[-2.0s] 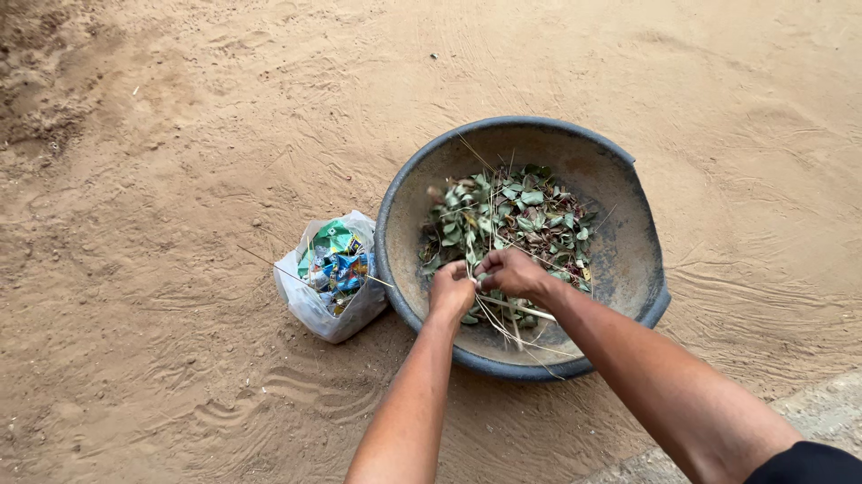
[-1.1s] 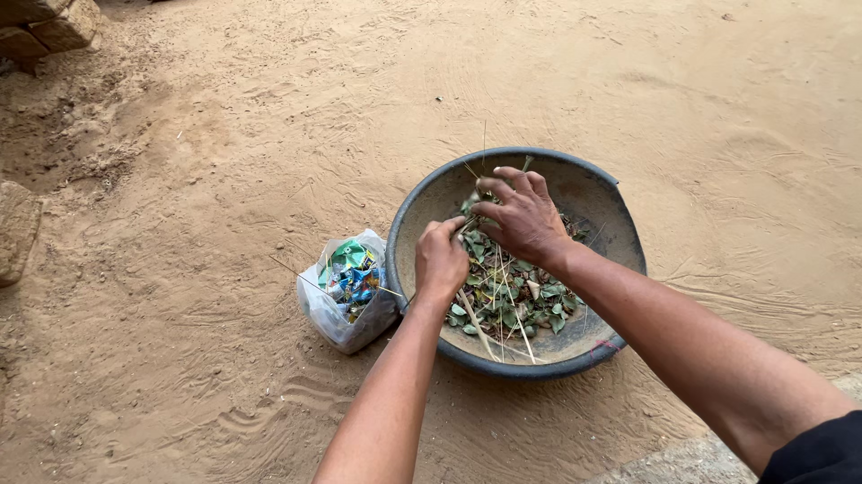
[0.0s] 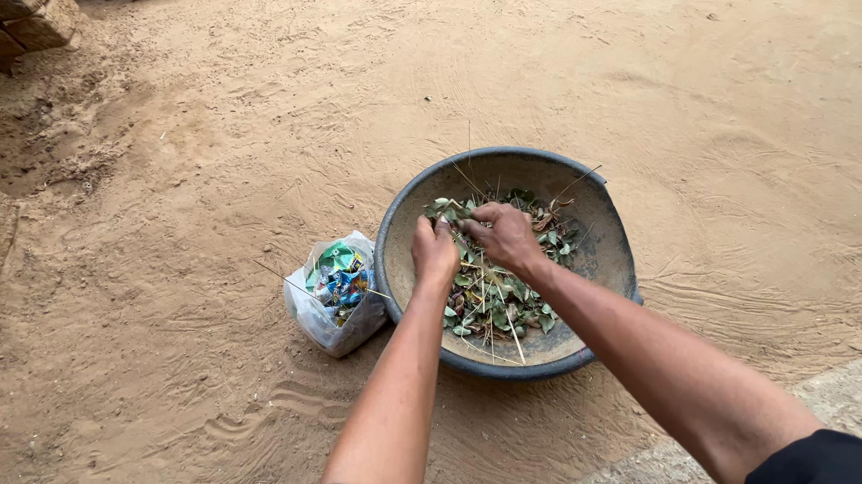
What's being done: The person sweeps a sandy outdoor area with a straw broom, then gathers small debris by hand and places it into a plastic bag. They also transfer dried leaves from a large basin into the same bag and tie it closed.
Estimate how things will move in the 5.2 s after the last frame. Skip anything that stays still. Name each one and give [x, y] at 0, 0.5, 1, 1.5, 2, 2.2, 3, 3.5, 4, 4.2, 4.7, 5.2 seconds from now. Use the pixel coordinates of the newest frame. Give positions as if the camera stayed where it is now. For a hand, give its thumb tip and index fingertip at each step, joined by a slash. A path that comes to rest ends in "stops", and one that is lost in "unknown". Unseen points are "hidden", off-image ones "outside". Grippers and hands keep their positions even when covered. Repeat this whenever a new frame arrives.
translucent plastic bag of wrappers: [337, 293] [337, 293] [337, 293] [357, 300] [350, 305] [348, 307] [350, 291] [348, 305] [356, 296] [340, 297] [356, 289] [348, 299]
handful of dried leaves and straw: [455, 222] [444, 224] [422, 209] [381, 255] [368, 262] [364, 265] [373, 262] [352, 284] [367, 272] [367, 272] [367, 272] [360, 282]
left hand: [442, 219]/[449, 225] [431, 214]/[447, 210] [359, 223]/[350, 228] [313, 283]/[297, 275] [298, 301]/[286, 283] [290, 304]/[284, 285] [300, 277]/[288, 268] [307, 292]/[280, 278] [348, 296]/[329, 270] [358, 293]/[343, 275] [354, 293]/[343, 296] [361, 294]/[343, 272]
right hand: [465, 224]/[463, 227] [443, 234]/[437, 237] [420, 220]/[417, 219] [351, 278]/[353, 276] [351, 283]/[361, 286] [339, 297]/[346, 301] [337, 302]/[347, 295] [332, 313]/[317, 285] [365, 258]/[370, 261] [353, 259]/[354, 263] [362, 240]/[371, 246] [362, 284]/[361, 271]

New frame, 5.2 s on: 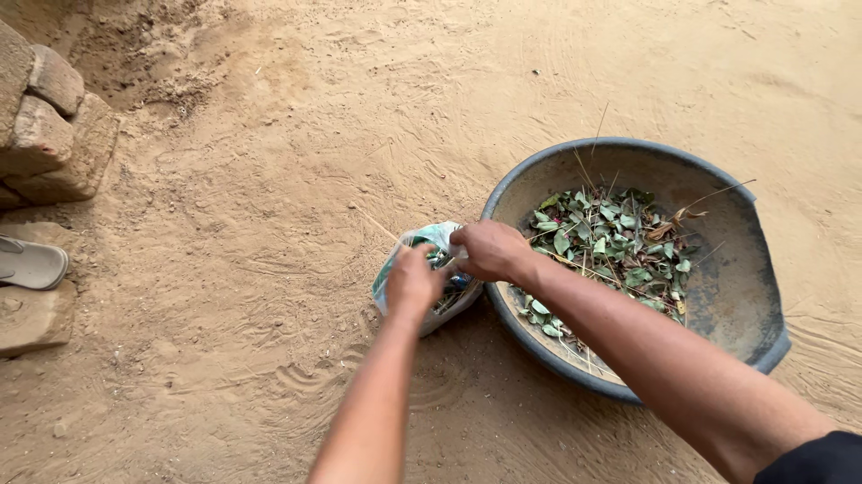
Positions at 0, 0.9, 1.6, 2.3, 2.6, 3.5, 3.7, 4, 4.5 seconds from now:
translucent plastic bag of wrappers: [434, 277] [439, 291] [428, 288] [444, 297] [443, 300] [439, 305] [448, 300] [446, 297] [430, 304]
handful of dried leaves and straw: [449, 262] [434, 279] [424, 279] hidden hidden hidden hidden hidden hidden
left hand: [450, 276]/[433, 249] [384, 319]/[370, 305] [394, 283]/[400, 287] [419, 278]/[430, 272] [440, 292]/[446, 276] [413, 267]/[411, 248] [419, 255]/[416, 255] [408, 256]/[411, 261] [417, 268]/[413, 274]
right hand: [455, 265]/[452, 251] [468, 261]/[465, 256] [451, 262]/[449, 258] [426, 284]/[420, 288] [430, 271]/[426, 273] [420, 256]/[432, 252] [428, 244]/[431, 248] [430, 253]/[432, 240] [443, 271]/[452, 263]

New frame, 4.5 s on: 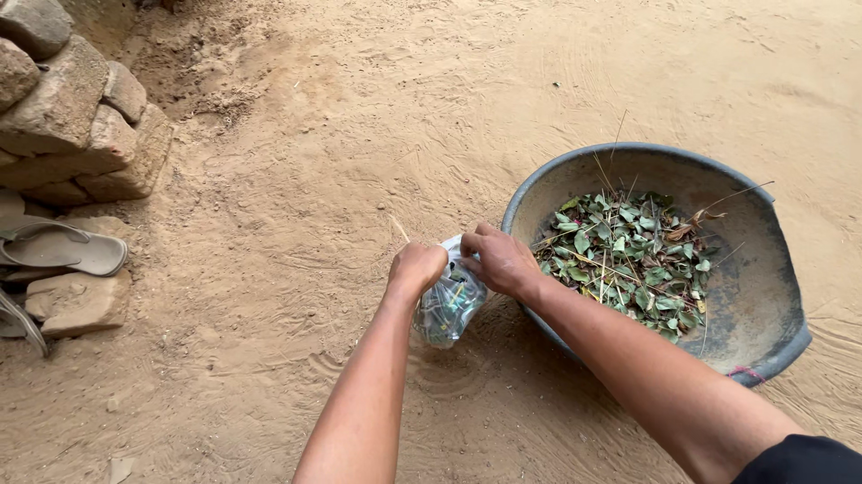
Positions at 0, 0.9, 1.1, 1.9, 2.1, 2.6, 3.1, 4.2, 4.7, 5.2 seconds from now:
translucent plastic bag of wrappers: [447, 296] [444, 310] [439, 297] [452, 290] [453, 297] [441, 309] [426, 315] [427, 304] [446, 307] [452, 320]
left hand: [436, 261]/[431, 267] [414, 272]/[427, 251] [411, 273]/[416, 241] [403, 274]/[407, 238] [426, 274]/[424, 259] [413, 273]/[413, 277] [402, 273]/[393, 282] [385, 275]/[387, 286] [425, 273]/[409, 288] [428, 292]/[431, 290]
right hand: [461, 263]/[469, 256] [445, 271]/[457, 275] [446, 266]/[461, 271] [465, 258]/[479, 263] [464, 263]/[473, 261] [437, 271]/[445, 276] [417, 278]/[419, 288] [420, 286]/[430, 286] [449, 272]/[439, 265] [479, 288]/[486, 295]

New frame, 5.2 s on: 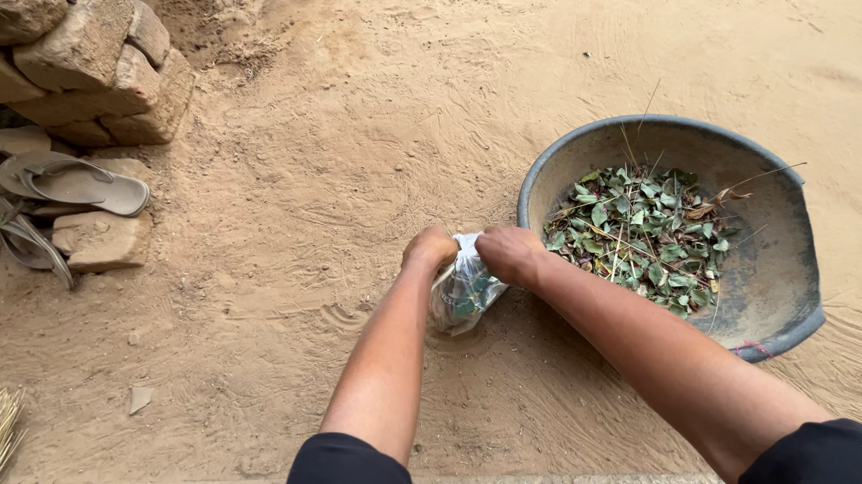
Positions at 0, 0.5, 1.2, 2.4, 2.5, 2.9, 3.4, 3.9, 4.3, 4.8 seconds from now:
translucent plastic bag of wrappers: [465, 286] [453, 283] [468, 269] [451, 268] [453, 267] [455, 267] [457, 267] [456, 269] [462, 276] [466, 276]
left hand: [442, 258]/[445, 256] [431, 263]/[435, 261] [445, 233]/[448, 235] [448, 228]/[450, 227] [447, 228]/[449, 227] [458, 235]/[455, 229] [457, 231]/[459, 221] [446, 227]/[448, 230] [454, 239]/[461, 236] [452, 237]/[458, 237]
right hand: [494, 256]/[500, 263] [462, 251]/[467, 254] [457, 241]/[457, 237] [453, 221]/[459, 230] [456, 222]/[460, 231] [465, 219]/[463, 230] [470, 224]/[465, 237] [461, 235]/[458, 236] [483, 234]/[474, 238] [467, 241]/[468, 239]

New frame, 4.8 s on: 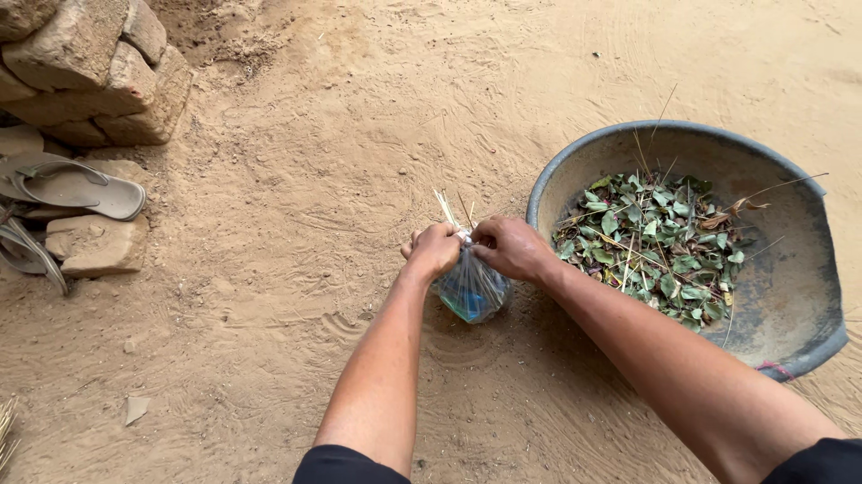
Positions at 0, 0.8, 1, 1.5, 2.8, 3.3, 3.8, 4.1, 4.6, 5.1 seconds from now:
translucent plastic bag of wrappers: [473, 284] [471, 282] [473, 280] [472, 281] [468, 272] [474, 278] [476, 280] [474, 281] [455, 271] [454, 272]
left hand: [458, 243]/[464, 243] [458, 247]/[461, 240] [457, 241]/[460, 243] [439, 238]/[453, 238] [428, 233]/[444, 230] [443, 240]/[460, 238] [443, 241]/[453, 241] [439, 248]/[449, 248] [430, 248]/[437, 252] [444, 245]/[450, 245]

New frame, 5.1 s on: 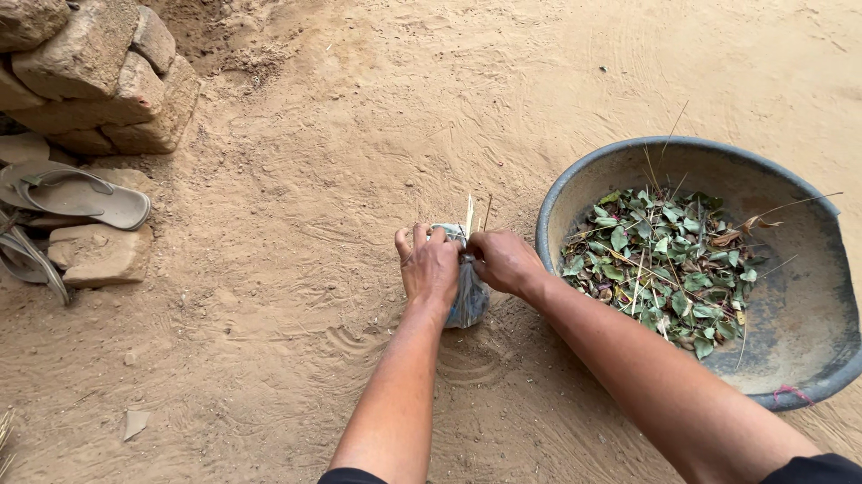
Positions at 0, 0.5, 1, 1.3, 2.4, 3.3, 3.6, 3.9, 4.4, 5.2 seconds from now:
left hand: [454, 255]/[460, 256] [462, 255]/[469, 251] [472, 262]/[469, 253] [472, 263]/[466, 255] [469, 269]/[466, 259] [477, 268]/[471, 266] [475, 266]/[469, 266] [477, 266]/[470, 264] [477, 261]/[473, 253] [472, 268]/[469, 261]

